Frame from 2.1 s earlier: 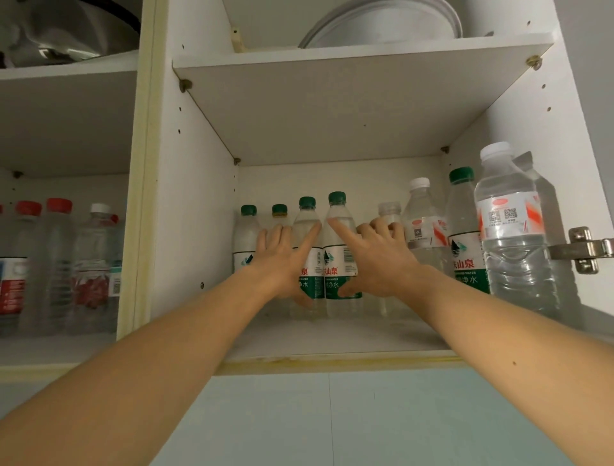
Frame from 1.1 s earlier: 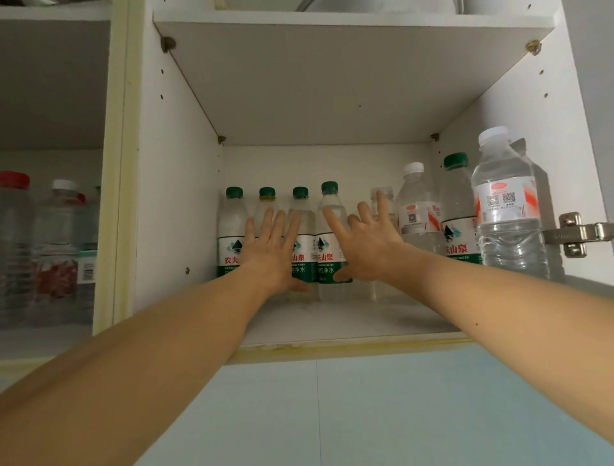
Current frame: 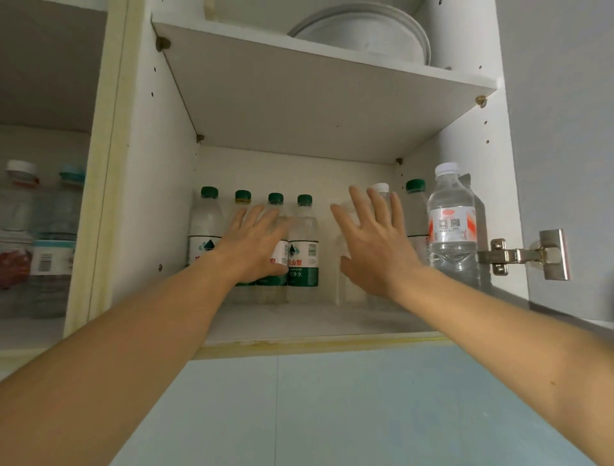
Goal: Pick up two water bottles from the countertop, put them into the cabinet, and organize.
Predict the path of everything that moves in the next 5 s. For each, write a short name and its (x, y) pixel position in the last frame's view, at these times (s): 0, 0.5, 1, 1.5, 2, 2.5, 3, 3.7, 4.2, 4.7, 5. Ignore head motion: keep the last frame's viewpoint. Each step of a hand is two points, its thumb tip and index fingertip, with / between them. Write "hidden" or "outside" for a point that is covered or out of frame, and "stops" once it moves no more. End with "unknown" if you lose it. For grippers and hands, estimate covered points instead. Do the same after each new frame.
white-capped red-label water bottle: (383, 207) (383, 207) (383, 207) (383, 207) (383, 207) (383, 207) (383, 207) (389, 248) (384, 247) (368, 250) (368, 250)
left hand: (287, 270)/(290, 214) (315, 255)/(304, 201) (361, 223)/(353, 187) (355, 212)/(351, 199) (353, 234)/(338, 195) (346, 281)/(345, 209) (336, 268)/(340, 212) (395, 243)/(379, 201) (388, 245)/(377, 217) (371, 247)/(349, 209) (375, 245)/(352, 189)
right hand: (348, 249)/(336, 199) (420, 282)/(445, 215) (422, 279)/(453, 214) (423, 278)/(450, 218) (424, 278)/(451, 220) stops

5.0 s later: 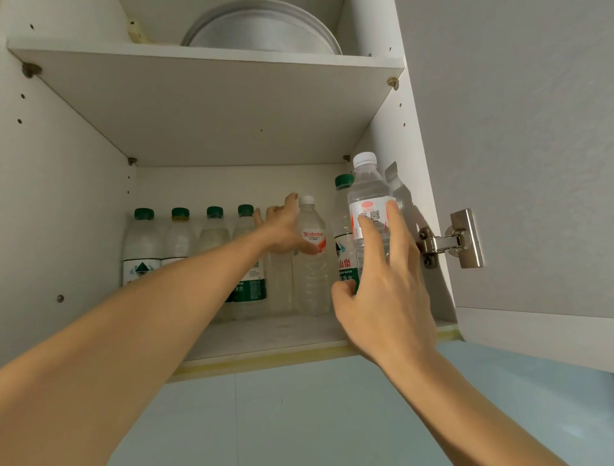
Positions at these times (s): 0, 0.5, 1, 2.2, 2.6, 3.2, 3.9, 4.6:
white-capped red-label water bottle: (371, 229) (373, 228) (372, 229) (253, 248) (243, 253) (239, 256) (236, 256) (233, 254)
left hand: (320, 249)/(294, 193) (317, 252)/(313, 209) (318, 184)/(316, 182) (260, 209)/(220, 178) (254, 230)/(229, 178) (250, 235)/(228, 185) (247, 236)/(226, 189) (172, 224)/(162, 173)
right hand: (342, 282)/(363, 217) (345, 282)/(363, 218) (354, 278)/(376, 211) (339, 292)/(368, 246) (334, 292)/(356, 259) (330, 292)/(344, 267) (315, 249)/(338, 246) (202, 279)/(249, 248)

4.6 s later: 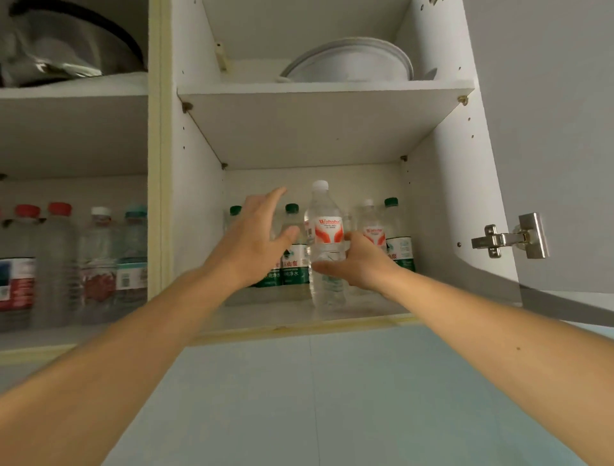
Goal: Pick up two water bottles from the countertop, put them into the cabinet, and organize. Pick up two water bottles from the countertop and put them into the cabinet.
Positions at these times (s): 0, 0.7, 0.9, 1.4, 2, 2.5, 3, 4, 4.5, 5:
white-capped red-label water bottle: (326, 245) (306, 245) (286, 246) (235, 252) (232, 250) (234, 258) stops
left hand: (299, 224)/(285, 185) (151, 252)/(134, 233) (150, 253)/(138, 235) (151, 253)/(142, 238) (151, 253)/(144, 246) (130, 272)/(128, 256) outside outside outside outside
right hand: (311, 264)/(336, 240) (293, 278)/(290, 257) (277, 280)/(274, 259) (222, 282)/(222, 266) (216, 289)/(223, 272) (211, 311)/(204, 301) outside outside outside outside

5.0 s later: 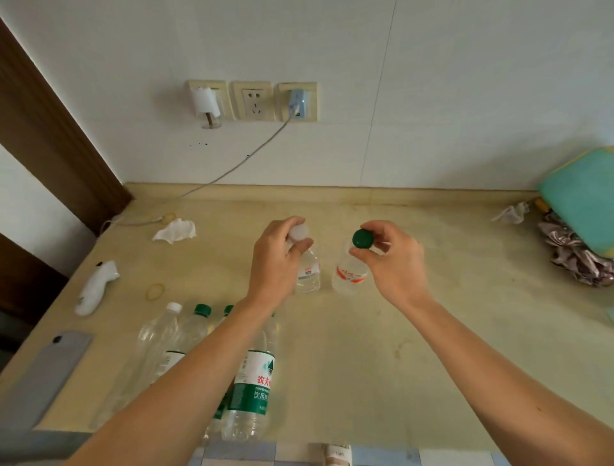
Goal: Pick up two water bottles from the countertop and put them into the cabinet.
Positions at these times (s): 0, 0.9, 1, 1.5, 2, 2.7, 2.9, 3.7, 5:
white-capped red-label water bottle: (305, 263) (297, 262) (298, 261) (291, 248) (226, 80) hidden hidden hidden hidden
green-capped red-label water bottle: (353, 266) (355, 267) (354, 265) (353, 259) (522, 131) hidden hidden hidden hidden
left hand: (307, 240)/(302, 221) (313, 284)/(294, 252) (312, 284)/(295, 258) (309, 272)/(291, 248) (306, 125)/(266, 69) unknown
right hand: (351, 250)/(360, 229) (340, 294)/(356, 260) (338, 291)/(351, 260) (334, 287)/(351, 261) (388, 184)/(442, 120) unknown

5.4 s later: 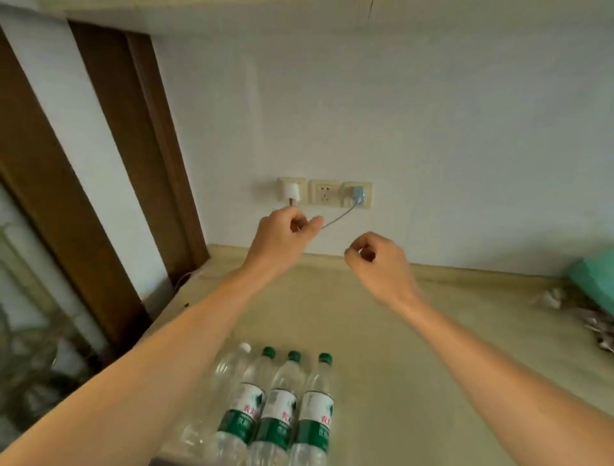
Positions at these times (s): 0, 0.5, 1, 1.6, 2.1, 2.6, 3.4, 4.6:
green-capped green-label water bottle: (279, 408) (279, 408) (278, 421) (298, 338) (301, 323) (305, 326) (311, 325) outside
green-capped green-label water bottle: (315, 413) (315, 413) (314, 419) (330, 346) (342, 328) (346, 328) (355, 331) outside
left hand: (321, 218)/(305, 235) (298, 347)/(290, 344) (301, 356)/(296, 346) (313, 297)/(310, 280) (314, 305)/(312, 282) (315, 320)/(305, 290) (326, 343)/(305, 320) outside
right hand: (347, 253)/(348, 256) (324, 355)/(328, 351) (315, 359)/(322, 359) (337, 312)/(348, 302) (349, 309)/(360, 295) (343, 320)/(369, 301) (342, 355)/(355, 330) outside

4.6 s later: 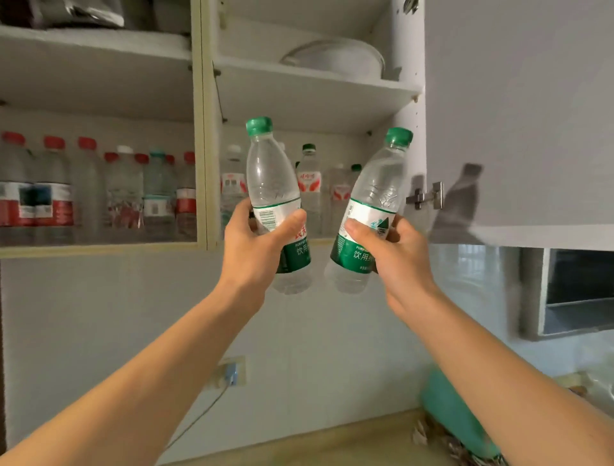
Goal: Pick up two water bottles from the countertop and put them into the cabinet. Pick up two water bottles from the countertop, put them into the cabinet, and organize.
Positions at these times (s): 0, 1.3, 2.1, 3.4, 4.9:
green-capped green-label water bottle: (277, 208) (309, 191) (317, 192) hidden hidden
green-capped green-label water bottle: (370, 213) (356, 192) (353, 192) hidden hidden
left hand: (300, 214)/(277, 200) (319, 190)/(305, 185) (322, 200)/(300, 186) outside outside
right hand: (346, 227)/(361, 216) (342, 196)/(350, 195) (339, 208)/(348, 195) outside outside

